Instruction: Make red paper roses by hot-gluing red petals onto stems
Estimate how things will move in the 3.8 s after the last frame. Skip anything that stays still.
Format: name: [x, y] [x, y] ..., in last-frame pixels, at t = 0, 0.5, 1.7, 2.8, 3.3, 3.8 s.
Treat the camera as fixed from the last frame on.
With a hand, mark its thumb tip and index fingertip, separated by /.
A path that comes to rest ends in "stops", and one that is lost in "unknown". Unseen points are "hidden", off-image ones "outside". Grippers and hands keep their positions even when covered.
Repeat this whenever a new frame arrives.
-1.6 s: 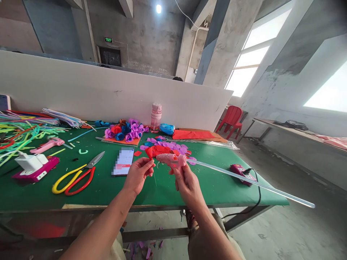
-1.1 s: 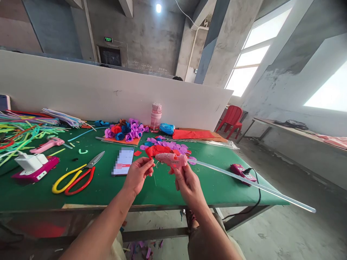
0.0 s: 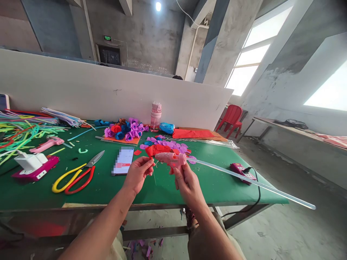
pink hot glue gun: [172, 159] [172, 159] [173, 159] [173, 160] [189, 163] [198, 164]
red paper rose on wire stem: [151, 152] [151, 152] [151, 152] [151, 152] [151, 154] [159, 171]
left hand: [155, 160]/[152, 162] [155, 160]/[152, 162] [155, 160]/[152, 163] [155, 160]/[152, 162] [155, 162]/[152, 164] [164, 186]/[160, 184]
right hand: [175, 169]/[171, 166] [174, 169]/[171, 171] [176, 168]/[172, 169] [175, 168]/[172, 169] [187, 168]/[189, 169] [199, 168]/[201, 173]

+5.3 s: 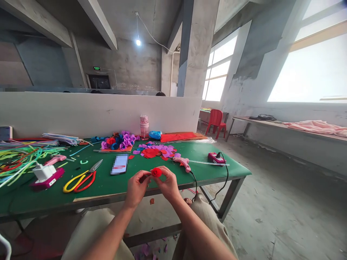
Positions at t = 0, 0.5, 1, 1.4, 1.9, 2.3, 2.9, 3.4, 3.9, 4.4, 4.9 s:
red paper rose on wire stem: [156, 173] [142, 162] [142, 162] [146, 166] [150, 166] [150, 162] [147, 166] [133, 137] [133, 137] [138, 139] [141, 141]
left hand: [153, 176]/[153, 176] [150, 172]/[148, 173] [150, 172]/[148, 173] [151, 174]/[151, 176] [151, 175]/[151, 177] [151, 174]/[151, 176] [151, 175]/[152, 178] [138, 144]/[138, 145] [135, 143]/[135, 146] [140, 144]/[139, 148] [151, 149]/[149, 151]
right hand: [153, 174]/[151, 175] [151, 177]/[149, 177] [147, 179]/[147, 181] [150, 178]/[149, 179] [150, 179]/[148, 181] [148, 179]/[147, 181] [149, 182]/[146, 185] [165, 149]/[164, 153] [163, 144]/[162, 146] [165, 149]/[163, 149] [163, 141]/[165, 143]

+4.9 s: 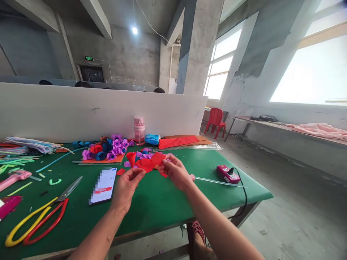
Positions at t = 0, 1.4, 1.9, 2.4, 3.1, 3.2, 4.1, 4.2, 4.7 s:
pink hot glue gun: [191, 178] [187, 172] [178, 169] [166, 184] [156, 192] stops
red paper rose on wire stem: [131, 158] [147, 172] [144, 171] [146, 176] [148, 178] stops
red paper petal: [158, 159] [153, 196] [144, 195] [143, 195] stops
left hand: [145, 172]/[143, 172] [153, 190]/[151, 192] [145, 193]/[141, 191] [143, 191]/[140, 193] [144, 194]/[141, 197] stops
right hand: [163, 159]/[165, 160] [191, 181]/[191, 181] [181, 173]/[174, 178] [167, 191]/[167, 199] [159, 199]/[162, 205] stops

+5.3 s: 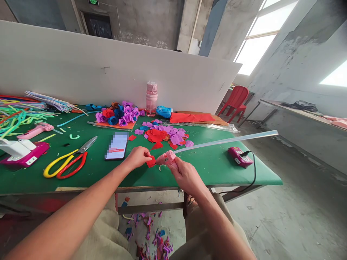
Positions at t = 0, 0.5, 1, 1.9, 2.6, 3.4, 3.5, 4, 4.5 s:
pink hot glue gun: [167, 158] [169, 158] [179, 153] [185, 146] [192, 155] stops
red paper rose on wire stem: [157, 146] [158, 146] [158, 146] [156, 146] [160, 160] [160, 149] [160, 148] [158, 160] [164, 160]
red paper petal: [151, 162] [152, 162] [152, 161] [154, 177] [153, 182] [169, 164] [171, 163] [177, 155] [177, 159]
left hand: [151, 159]/[150, 161] [151, 159]/[150, 161] [152, 158]/[150, 160] [157, 172]/[153, 173] [155, 179]/[153, 179] [154, 164]/[154, 165] [156, 166]/[155, 165] [159, 170]/[160, 166] [165, 174]/[166, 170]
right hand: [170, 165]/[172, 170] [171, 164]/[175, 169] [181, 155]/[180, 164] [184, 151]/[184, 156] [159, 177]/[155, 178] [176, 165]/[173, 169] [177, 163]/[175, 168] [185, 159]/[179, 160] [183, 161]/[178, 164]

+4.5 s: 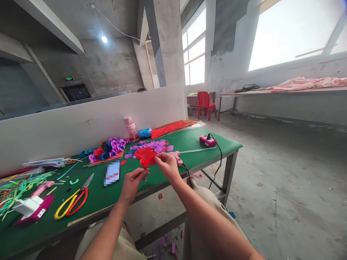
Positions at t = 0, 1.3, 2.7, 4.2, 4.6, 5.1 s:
red paper petal: [151, 157] [150, 162] [148, 162] [145, 164] [147, 162] [148, 162]
right hand: [155, 157]/[154, 161] [153, 160]/[153, 165] [151, 161]/[152, 166] [143, 172]/[142, 165] [149, 165]/[147, 168] [150, 167]/[146, 168]

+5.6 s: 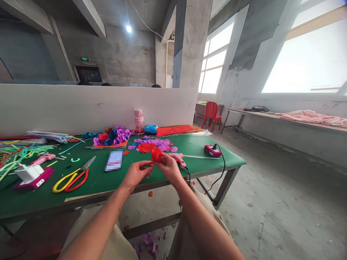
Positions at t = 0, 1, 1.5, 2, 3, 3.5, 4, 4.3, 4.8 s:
red paper rose on wire stem: [156, 155] [147, 162] [149, 159] [149, 158] [147, 158] [145, 155] [143, 157] [141, 156] [146, 153]
red paper petal: [157, 155] [147, 161] [150, 159] [149, 158] [148, 158] [146, 155] [143, 157] [142, 156] [146, 153]
left hand: [155, 167]/[154, 163] [142, 160]/[143, 160] [150, 165]/[151, 165] [150, 165]/[150, 164] [150, 164]/[150, 163] [149, 161]/[148, 162] [148, 161]/[147, 161] [147, 160]/[146, 160] [143, 159]/[145, 160]
right hand: [155, 163]/[153, 158] [148, 168]/[148, 163] [150, 166]/[150, 161] [151, 165]/[152, 162] [150, 165]/[151, 162] [150, 164]/[148, 162] [154, 170]/[147, 160] [151, 166]/[147, 161] [151, 164]/[150, 166]

